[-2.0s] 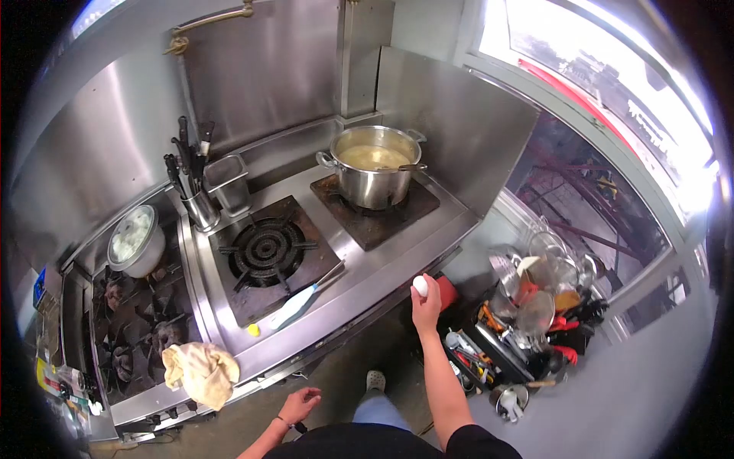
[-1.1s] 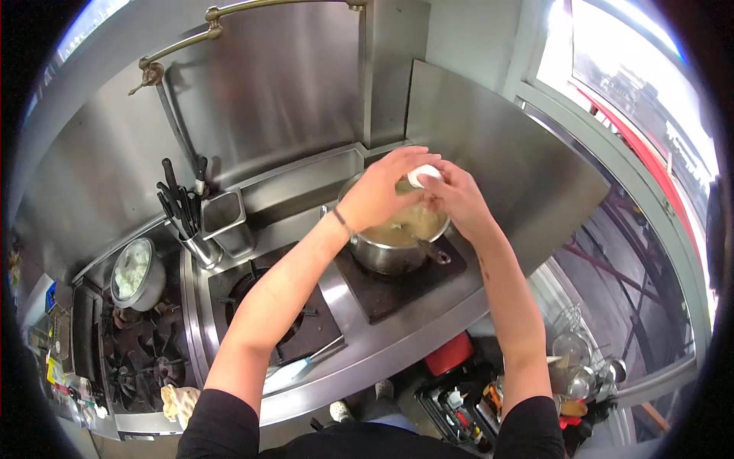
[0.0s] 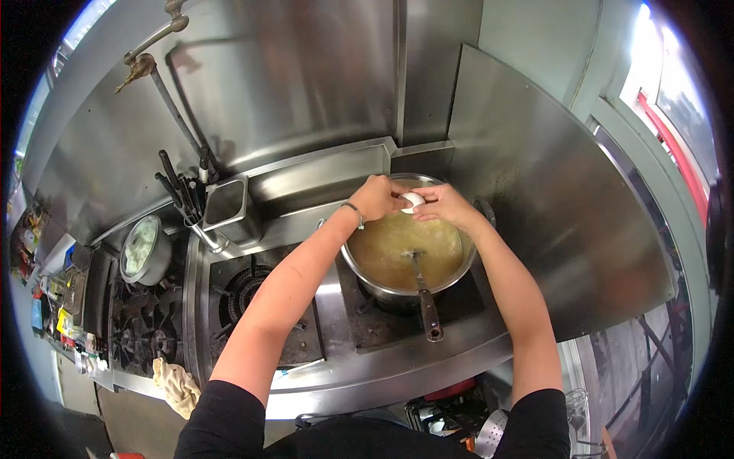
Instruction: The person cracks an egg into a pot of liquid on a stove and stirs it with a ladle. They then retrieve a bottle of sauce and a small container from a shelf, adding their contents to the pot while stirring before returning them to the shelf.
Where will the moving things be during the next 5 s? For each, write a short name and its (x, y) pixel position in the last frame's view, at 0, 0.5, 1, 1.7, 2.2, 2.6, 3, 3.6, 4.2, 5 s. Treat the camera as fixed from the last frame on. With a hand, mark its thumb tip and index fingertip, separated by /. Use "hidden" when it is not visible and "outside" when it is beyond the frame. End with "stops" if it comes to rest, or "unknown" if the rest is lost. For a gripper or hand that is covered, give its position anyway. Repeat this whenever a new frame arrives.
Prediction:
white egg: (412, 202) (413, 204) (412, 205) (415, 183) (357, 170) (260, 352) (252, 388) (256, 398) (261, 395) (260, 387)
steel ladle with black handle: (422, 289) (422, 289) (422, 289) (422, 289) (418, 283) (447, 228) (466, 223) (409, 293) (445, 215) (460, 224)
left hand: (405, 201)/(409, 192) (409, 206)/(410, 193) (401, 204)/(407, 189) (421, 193)/(419, 166) (341, 153)/(361, 161) (248, 340)/(258, 336) (239, 377)/(250, 374) (245, 386)/(255, 384) (250, 384)/(260, 382) (251, 373)/(260, 372)
right hand: (415, 210)/(408, 192) (415, 213)/(407, 191) (419, 211)/(409, 191) (426, 190)/(428, 170) (419, 335)/(404, 321) (464, 188)/(459, 209) (533, 186)/(521, 214) (394, 320)/(412, 316) (450, 187)/(446, 206) (532, 190)/(512, 216)

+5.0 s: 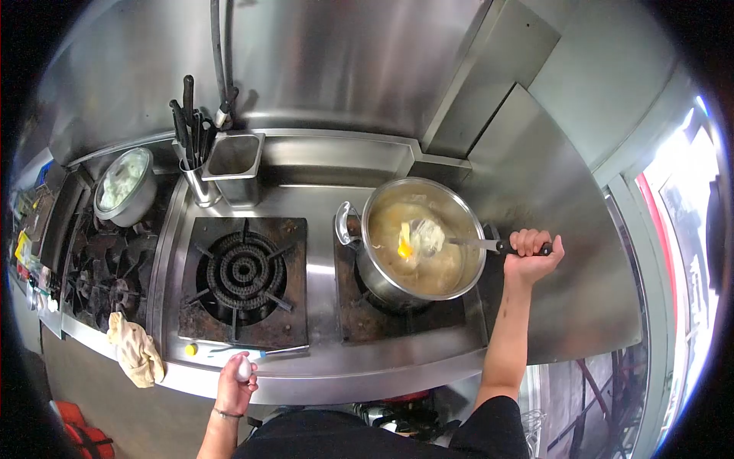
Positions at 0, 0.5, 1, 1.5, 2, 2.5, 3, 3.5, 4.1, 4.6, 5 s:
steel ladle with black handle: (479, 243) (439, 290) (476, 241) (472, 231) (460, 250) (488, 233) (440, 230) (456, 245) (485, 261) (444, 253) (448, 239)
right hand: (560, 234)/(538, 250) (439, 294)/(446, 298) (539, 219)/(521, 233) (488, 241)/(483, 249) (515, 228)/(498, 245) (566, 234)/(543, 247) (436, 229)/(443, 236) (523, 225)/(507, 238) (542, 276)/(520, 284) (440, 257)/(445, 264) (489, 221)/(476, 238)

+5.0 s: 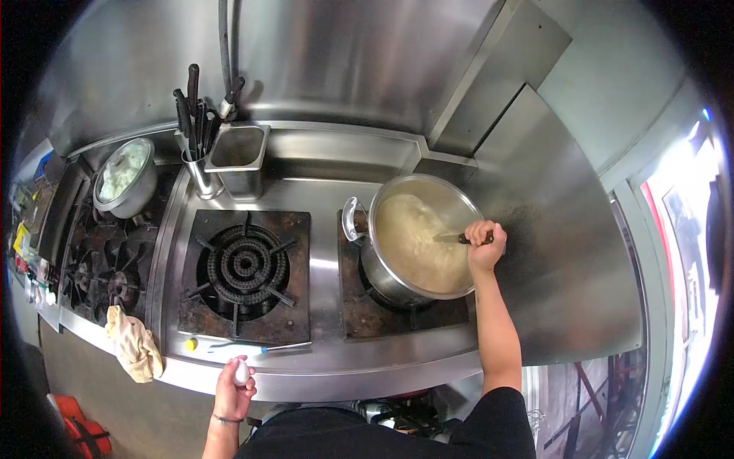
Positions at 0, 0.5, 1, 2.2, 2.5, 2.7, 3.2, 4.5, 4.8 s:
steel ladle with black handle: (454, 238) (486, 239) (482, 262) (472, 231) (489, 221) (483, 224) (454, 225) (444, 291) (447, 256)
right hand: (497, 221)/(483, 238) (561, 239)/(544, 249) (536, 283)/(514, 287) (536, 212)/(522, 224) (562, 209)/(544, 224) (533, 224)/(519, 237) (475, 208)/(470, 223) (445, 324)/(457, 316) (444, 256)/(452, 259)

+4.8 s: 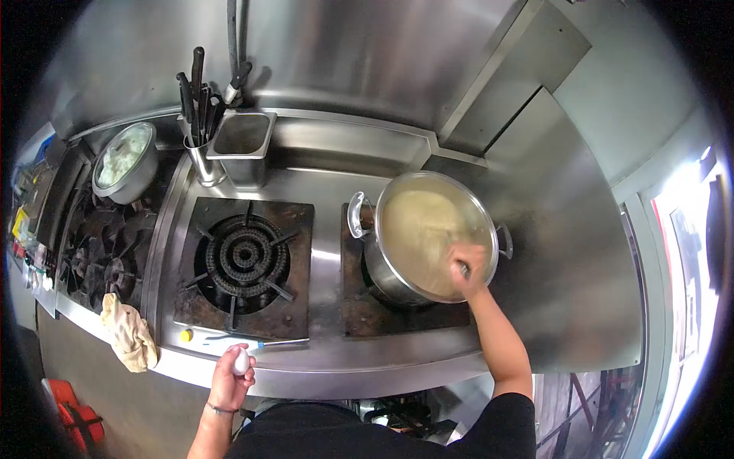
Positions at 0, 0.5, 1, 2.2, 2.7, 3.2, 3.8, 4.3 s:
steel ladle with black handle: (455, 259) (476, 234) (490, 233) (508, 244) (463, 303) (462, 246) (468, 236) (492, 250)
right hand: (452, 259)/(460, 263) (548, 225)/(533, 235) (544, 235)/(526, 247) (586, 245)/(568, 257) (474, 342)/(481, 333) (450, 244)/(457, 249) (534, 223)/(520, 234) (569, 258)/(545, 270)

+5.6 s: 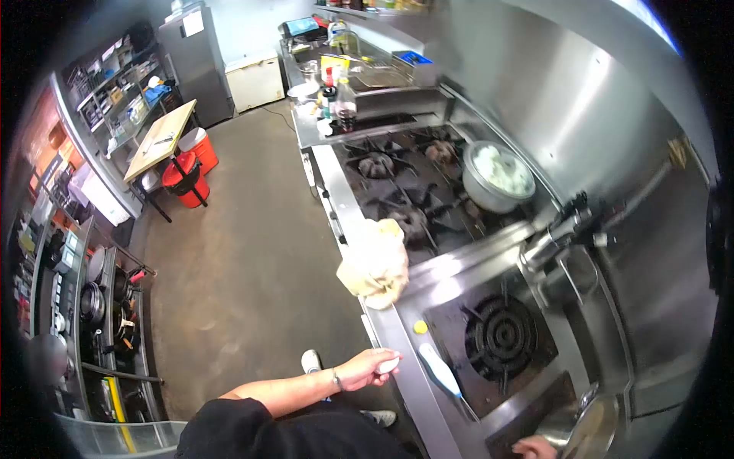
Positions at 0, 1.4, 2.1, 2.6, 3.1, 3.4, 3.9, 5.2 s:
white egg: (388, 365) (259, 113) hidden hidden hidden hidden hidden hidden
crumpled white tissue: (325, 127) (330, 133) (315, 113) (308, 94) stops
large steel mixing bowl: (311, 71) (311, 71) (311, 71) (311, 71) (317, 66) (307, 55) (323, 70) (318, 81)
left hand: (392, 349)/(400, 355) (262, 108)/(265, 110) (288, 85)/(289, 84) (276, 99)/(277, 103) (303, 72)/(307, 74) (297, 62)/(299, 64) (319, 74)/(321, 78) (350, 75)/(352, 73)
right hand: (522, 448)/(519, 443) (320, 132)/(326, 124) (305, 105)/(310, 102) (302, 81)/(303, 81) (301, 76)/(304, 76) (297, 69)/(299, 71) (290, 75)/(291, 75) (297, 92)/(299, 93)

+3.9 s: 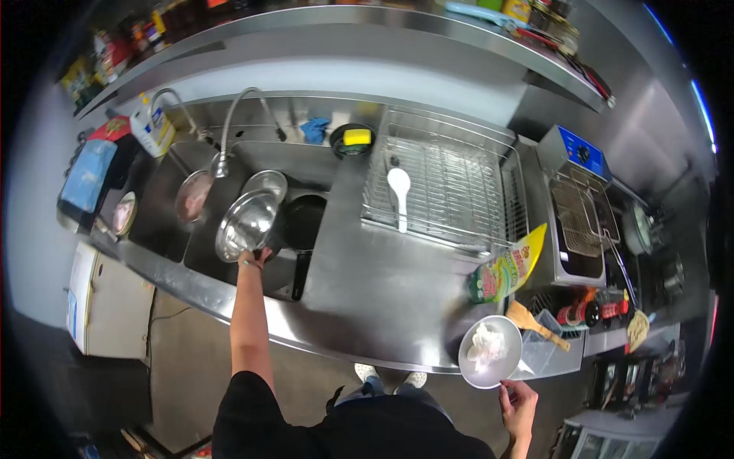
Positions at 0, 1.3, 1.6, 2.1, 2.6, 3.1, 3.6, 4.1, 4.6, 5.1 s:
large steel mixing bowl: (247, 225) (255, 251) stops
dark sauce bottle with red cap: (588, 312) (588, 312) (588, 312) (588, 312) (588, 312) (591, 313) (604, 322) (652, 367) (478, 178) (431, 168)
left hand: (250, 241)/(257, 241) (476, 231)/(471, 222) (471, 209)/(450, 197) (454, 205)/(439, 183) (462, 201)/(450, 177) (490, 247)/(483, 233) (579, 409)/(588, 402) (625, 404)/(656, 353) (456, 273)/(398, 139) (383, 224)/(347, 123)
right hand: (503, 386)/(503, 383) (548, 370)/(549, 366) (544, 368)/(546, 363) (554, 383)/(555, 380) (563, 384)/(564, 381) (610, 311)/(620, 307) (628, 317)/(628, 319) unknown

